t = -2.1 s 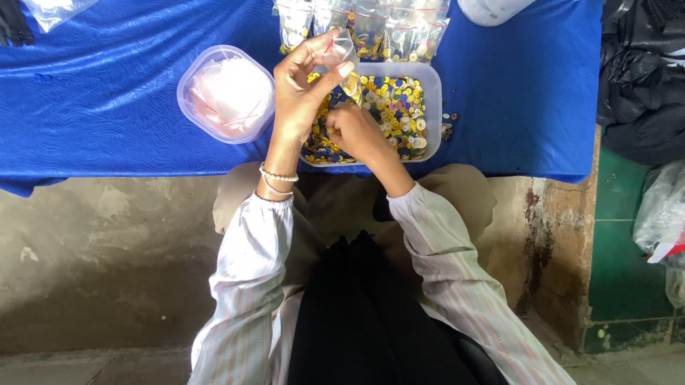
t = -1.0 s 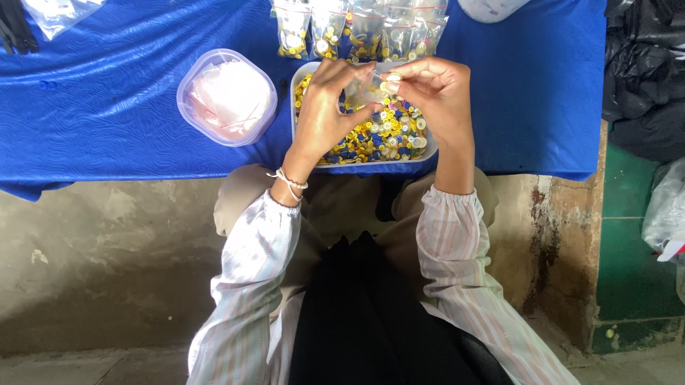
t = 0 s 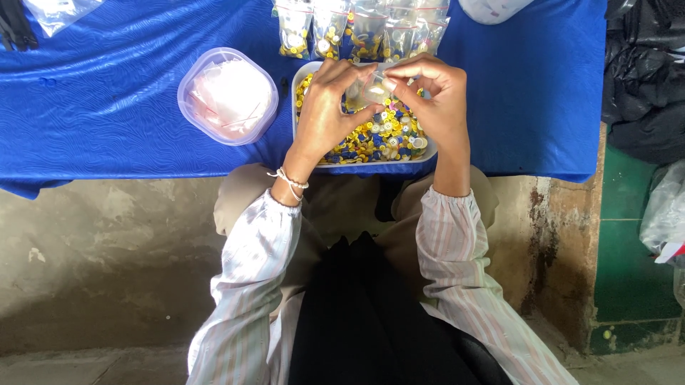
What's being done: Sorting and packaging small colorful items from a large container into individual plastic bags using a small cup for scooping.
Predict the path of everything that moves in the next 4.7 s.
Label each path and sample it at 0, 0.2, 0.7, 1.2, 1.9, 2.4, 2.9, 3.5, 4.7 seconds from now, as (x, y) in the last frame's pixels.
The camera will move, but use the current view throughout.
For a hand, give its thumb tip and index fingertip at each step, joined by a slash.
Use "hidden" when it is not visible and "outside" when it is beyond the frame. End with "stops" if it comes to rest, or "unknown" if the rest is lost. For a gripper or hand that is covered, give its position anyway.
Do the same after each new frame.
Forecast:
small clear zip bag: (368, 89) (356, 80) (343, 66) (345, 66) (357, 85) (362, 90) (363, 91) (368, 95) (333, 55)
left hand: (384, 105)/(376, 66) (372, 95)/(361, 60) (362, 76)/(342, 36) (363, 78)/(345, 38) (368, 98)/(360, 67) (374, 105)/(369, 68) (373, 108)/(370, 71) (377, 114)/(373, 77) (345, 66)/(328, 33)
right hand: (384, 79)/(385, 73) (395, 63)/(391, 68) (315, 129)/(310, 117) (322, 124)/(329, 128) (385, 90)/(386, 79) (381, 91)/(379, 78) (378, 95)/(383, 78) (392, 80)/(386, 78) (343, 128)/(342, 126)

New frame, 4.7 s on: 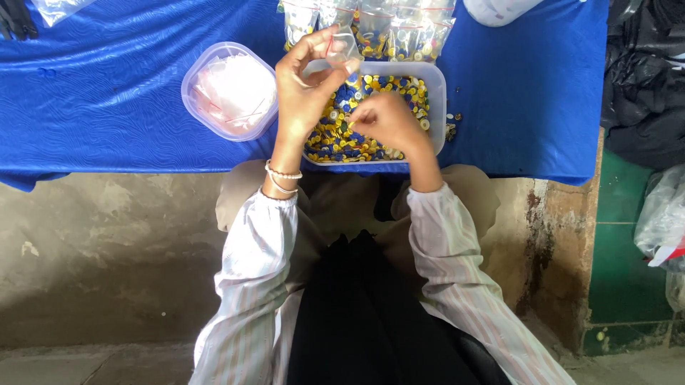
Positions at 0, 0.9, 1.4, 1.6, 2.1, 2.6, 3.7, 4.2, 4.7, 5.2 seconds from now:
small clear zip bag: (342, 51) (375, 93) (376, 93) (377, 93) (375, 94) (376, 93) (341, 53) (345, 59) (376, 90) (374, 88)
pinch of small colorful buttons: (351, 121) (398, 87) (395, 88) (399, 86) (395, 90) (394, 84) hidden hidden hidden hidden
pinch of yellow and white buttons: hidden hidden hidden hidden hidden hidden hidden (367, 96) (401, 79) (398, 78)
left hand: (354, 64)/(337, 29) (388, 110)/(384, 76) (387, 111)/(386, 73) (387, 110)/(386, 74) (387, 110)/(384, 75) (387, 112)/(385, 77) (355, 62)/(336, 29) (362, 70)/(345, 36) (389, 109)/(383, 75) (388, 105)/(382, 68)
right hand: (348, 126)/(347, 123) (394, 85)/(397, 79) (391, 88)/(396, 82) (394, 84)/(398, 78) (392, 90)/(395, 86) (392, 81)/(396, 71) (330, 121)/(334, 125) (362, 100)/(363, 94) (399, 77)/(401, 70) (393, 78)/(398, 72)

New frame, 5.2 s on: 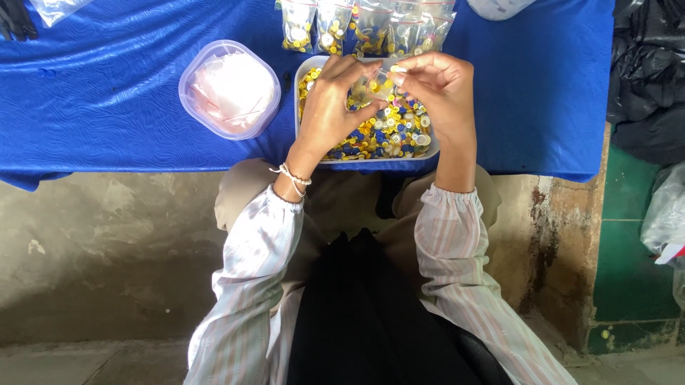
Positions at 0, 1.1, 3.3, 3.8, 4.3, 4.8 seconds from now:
small clear zip bag: (372, 84) (371, 85) outside (297, 31) stops
left hand: (387, 101)/(380, 64) (385, 100)/(379, 63) (407, 152)/(401, 156) (402, 149)/(408, 149) (391, 160)/(387, 153) (380, 136)/(374, 126)
right hand: (391, 74)/(396, 68) (385, 79)/(390, 64) outside (297, 15)/(296, 13) (261, 113)/(251, 84) (264, 100)/(270, 102)

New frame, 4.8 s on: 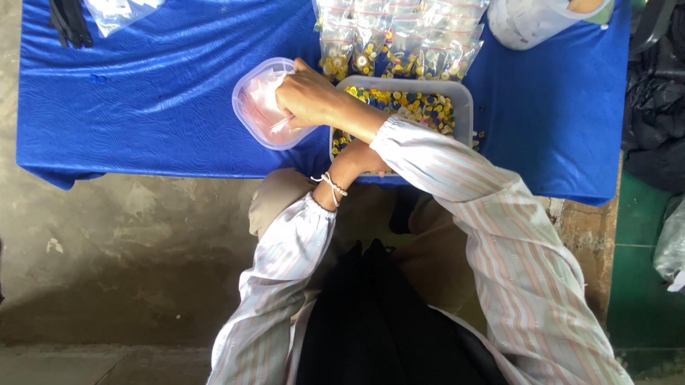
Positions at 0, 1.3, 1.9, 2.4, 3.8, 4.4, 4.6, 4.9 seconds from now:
small clear zip bag: (284, 118) (406, 76) (404, 74) (410, 98) (407, 86) (419, 96) (412, 105) (391, 76)
left hand: (407, 152)/(400, 143) (402, 88)/(409, 88) (396, 97)/(400, 91) (410, 104)/(400, 95) (393, 93)/(386, 39) (413, 131)/(418, 56) (415, 122)/(419, 87) (409, 90)/(392, 66)
right hand: (297, 114)/(305, 116) (405, 101)/(405, 103) (406, 100)/(400, 86) (407, 98)/(404, 100) (418, 92)/(419, 80) (415, 108)/(427, 96) (407, 113)/(418, 99) (421, 88)/(419, 86)

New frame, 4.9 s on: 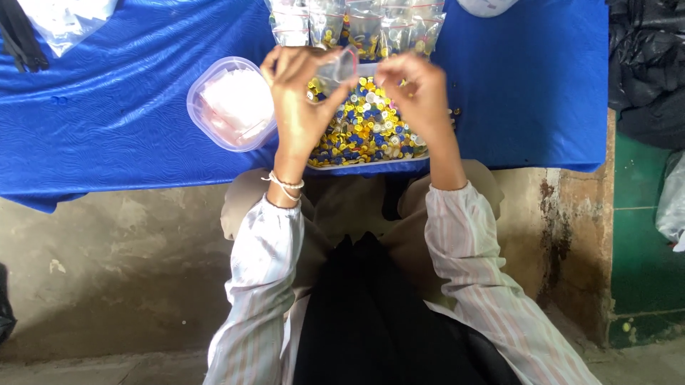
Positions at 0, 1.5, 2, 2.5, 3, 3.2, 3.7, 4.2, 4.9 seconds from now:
small clear zip bag: (339, 67) (379, 81) (381, 85) (366, 85) (367, 83) (370, 81) (356, 62) (348, 71) (355, 89)
left hand: (360, 80)/(339, 56) (364, 86)/(359, 64) (379, 104)/(372, 68) (361, 94)/(362, 49) (371, 84)/(368, 70) (377, 86)/(372, 66) (369, 73)/(351, 39) (376, 83)/(352, 46) (370, 109)/(358, 76)
right hand: (378, 74)/(375, 73) (385, 82)/(410, 95) (388, 80)/(388, 81) (364, 87)/(365, 84) (363, 91)/(370, 78) (365, 89)/(375, 77) (385, 72)/(386, 58) (350, 152)/(355, 154) (366, 80)/(370, 78)

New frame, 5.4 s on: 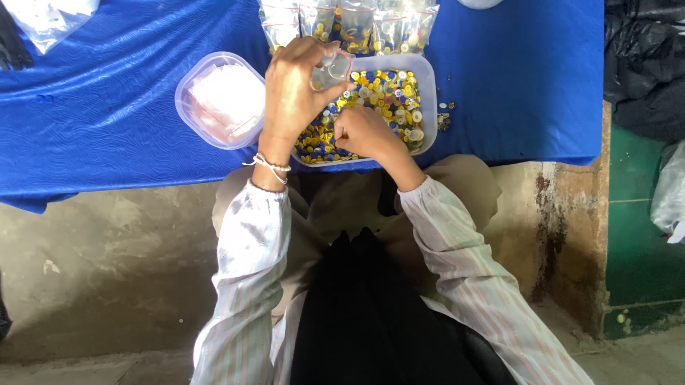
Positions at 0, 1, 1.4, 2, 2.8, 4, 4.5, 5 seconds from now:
small clear zip bag: (332, 70) (352, 85) (352, 87) (331, 70) (335, 74) (351, 85) (352, 81) (333, 68)
pinch of small colorful buttons: hidden hidden hidden hidden (361, 92) (371, 79) (369, 71) hidden
left hand: (354, 85)/(336, 48) (371, 107)/(359, 71) (369, 108)/(358, 73) (351, 84)/(335, 47) (352, 90)/(340, 55) (369, 102)/(357, 68) (365, 101)/(356, 68) (354, 78)/(337, 47)
right hand: (336, 139)/(353, 147) (380, 69)/(379, 61) (363, 75)/(372, 65) (343, 132)/(372, 132) (365, 94)/(359, 93) (368, 78)/(364, 69) (368, 72)/(365, 60) (340, 129)/(362, 120)

